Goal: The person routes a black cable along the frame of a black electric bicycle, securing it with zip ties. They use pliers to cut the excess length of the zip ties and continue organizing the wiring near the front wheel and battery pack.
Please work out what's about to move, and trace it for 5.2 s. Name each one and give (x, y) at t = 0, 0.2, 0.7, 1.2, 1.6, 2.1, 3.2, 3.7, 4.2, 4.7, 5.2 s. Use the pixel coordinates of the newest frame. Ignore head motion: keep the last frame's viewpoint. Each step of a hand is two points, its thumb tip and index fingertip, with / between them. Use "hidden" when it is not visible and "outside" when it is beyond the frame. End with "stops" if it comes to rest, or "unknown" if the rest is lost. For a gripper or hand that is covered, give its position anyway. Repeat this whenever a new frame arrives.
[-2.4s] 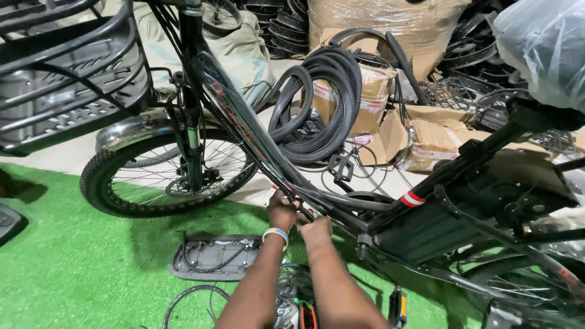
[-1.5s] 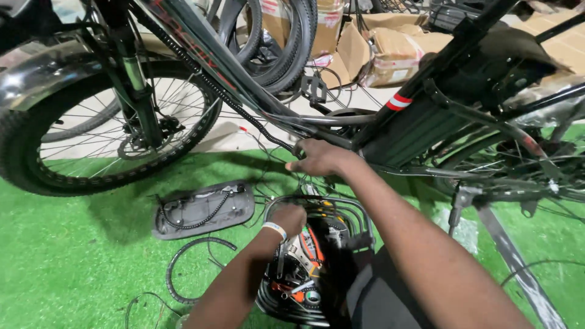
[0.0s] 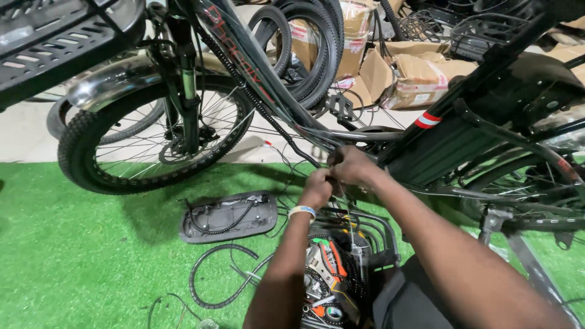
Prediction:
black spiral-wrapped cable: (294, 148) (294, 148) (294, 148) (294, 148) (294, 148) (294, 148) (282, 132) (275, 129) (283, 133) (276, 132) (272, 128)
white zip tie: (342, 190) (317, 165) (313, 141) (353, 150) (355, 151) (357, 156) (333, 155) (358, 178) (361, 173) (362, 170) (356, 170)
left hand: (328, 186)/(337, 177) (315, 156)/(314, 153) (307, 135)/(307, 137) (327, 158)/(327, 150) (331, 165)/(331, 156) (342, 167)/(344, 162) (320, 152)/(321, 155) (311, 146)/(315, 153) (304, 145)/(304, 155) (301, 144)/(304, 149) (304, 140)/(297, 141)
right hand: (323, 173)/(327, 166) (317, 161)/(318, 156) (319, 152)/(324, 153) (366, 142)/(369, 142) (368, 148)/(369, 146) (369, 151)/(369, 148) (348, 141)/(341, 144) (323, 155)/(306, 168) (335, 161)/(336, 171) (336, 159)/(338, 167) (339, 160)/(340, 162)

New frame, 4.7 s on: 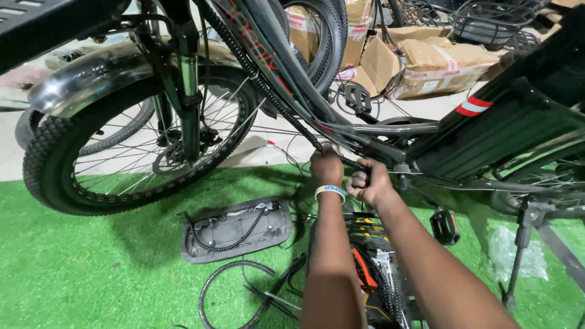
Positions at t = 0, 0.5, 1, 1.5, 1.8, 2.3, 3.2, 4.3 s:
black spiral-wrapped cable: (309, 137) (299, 133) (289, 130) (284, 130) (287, 129) (290, 135) (290, 135) (299, 130)
white zip tie: (400, 174) (395, 174) (379, 176) (341, 171) (340, 168) (329, 155) (323, 156) (323, 146)
left hand: (326, 147)/(327, 153) (329, 142)/(320, 144) (327, 145)/(319, 144) (322, 139)/(320, 130) (323, 138)/(317, 128) (312, 148)/(315, 143) (323, 143)/(318, 143) (314, 148)/(322, 136)
right hand: (359, 161)/(362, 170) (362, 161)/(364, 164) (355, 161)/(351, 187) (347, 191)/(339, 199) (348, 185)/(339, 188) (337, 170)/(331, 169) (323, 178)/(322, 172) (324, 154)/(328, 163)

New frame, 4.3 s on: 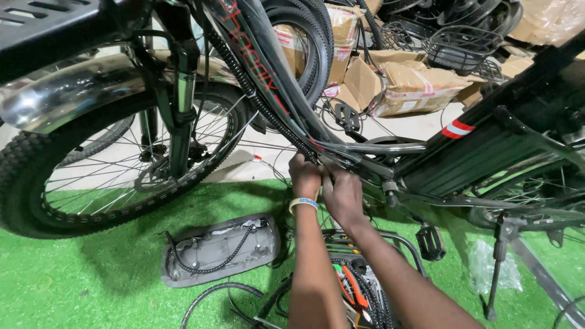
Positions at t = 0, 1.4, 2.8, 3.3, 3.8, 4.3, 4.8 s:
white zip tie: (319, 162) (326, 166) (321, 172) (323, 172) (322, 174) (324, 176) (323, 170)
left hand: (309, 163)/(316, 152) (313, 167)/(308, 167) (308, 168)/(312, 168) stops
right hand: (321, 170)/(325, 178) (326, 185)/(323, 173) (330, 183)/(328, 180) (325, 185)/(326, 181) (325, 180)/(324, 176) (325, 185)/(326, 181) (319, 186)/(321, 181)

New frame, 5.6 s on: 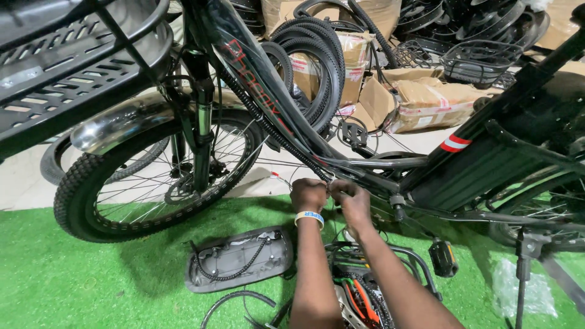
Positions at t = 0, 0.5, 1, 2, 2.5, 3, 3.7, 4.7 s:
black spiral-wrapped cable: (312, 165) (312, 165) (312, 165) (312, 165) (312, 165) (298, 151) (313, 167) (319, 180)
white zip tie: (330, 185) (327, 187) (323, 190) (320, 167) (310, 165) (312, 163) (330, 188) (334, 216)
left hand: (320, 185)/(324, 184) (328, 197)/(325, 197) (323, 207)/(328, 205) (313, 167)/(316, 170) (316, 165)/(314, 162) (318, 170)/(313, 165) (324, 183)/(322, 180) (311, 196)/(311, 195)
right hand: (331, 188)/(331, 183) (325, 194)/(324, 187) (321, 181)/(322, 179) (320, 188)/(312, 184) (344, 188)/(337, 184) (325, 190)/(319, 185) (327, 207)/(325, 203) outside

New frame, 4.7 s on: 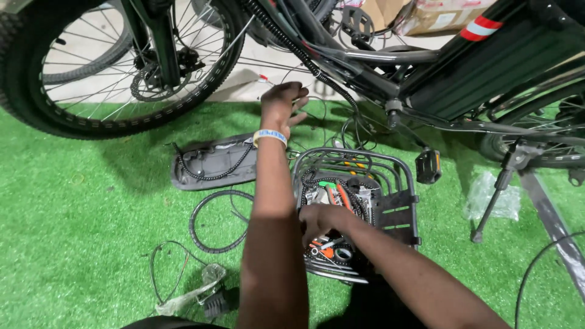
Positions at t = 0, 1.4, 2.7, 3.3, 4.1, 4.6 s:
orange-handled pliers: (339, 197) (339, 197) (354, 212) (384, 183) (395, 178) (366, 212)
left hand: (297, 84)/(297, 85) (314, 188)/(312, 173) (306, 183)/(306, 170) (309, 172)/(306, 161) (327, 173)/(320, 165) (315, 169)/(323, 160)
right hand: (303, 244)/(305, 236) (315, 231)/(308, 227) (360, 186)/(363, 198) (409, 143)/(399, 159) (414, 134)/(403, 154) (370, 158)/(375, 157)

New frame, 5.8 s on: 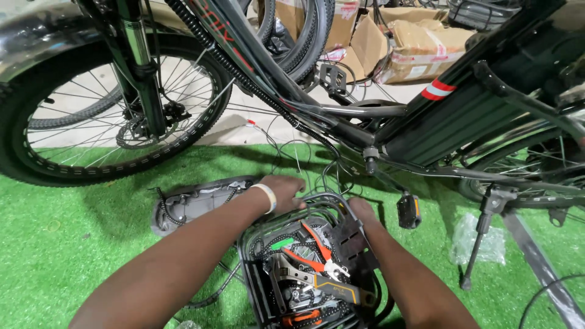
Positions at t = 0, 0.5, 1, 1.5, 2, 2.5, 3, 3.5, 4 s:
white zip tie: (295, 142) (295, 142) (288, 135) (284, 131) (282, 129) (282, 130) (285, 131) (290, 131) (293, 130)
yellow-handled cutting pliers: hidden (380, 215) (299, 185) (310, 157) (318, 143) (325, 129) (327, 146) (317, 156) (290, 231)
black wire basket of tools: (313, 270) (298, 268) stops
left hand: (304, 205)/(301, 192) (279, 160)/(281, 159) (285, 133)/(284, 129) (281, 130)/(286, 129) (285, 130)/(286, 124) (288, 132)/(287, 126) (286, 131)/(288, 126) (301, 131)/(294, 134) (301, 128)/(294, 129)
right hand: (339, 210)/(344, 208) (374, 228)/(375, 226) (295, 206)/(296, 166) (309, 195)/(307, 154) (340, 159)/(322, 140) (327, 137)/(324, 129) (333, 162)/(340, 155) (321, 172)/(313, 161) (317, 233)/(312, 233)

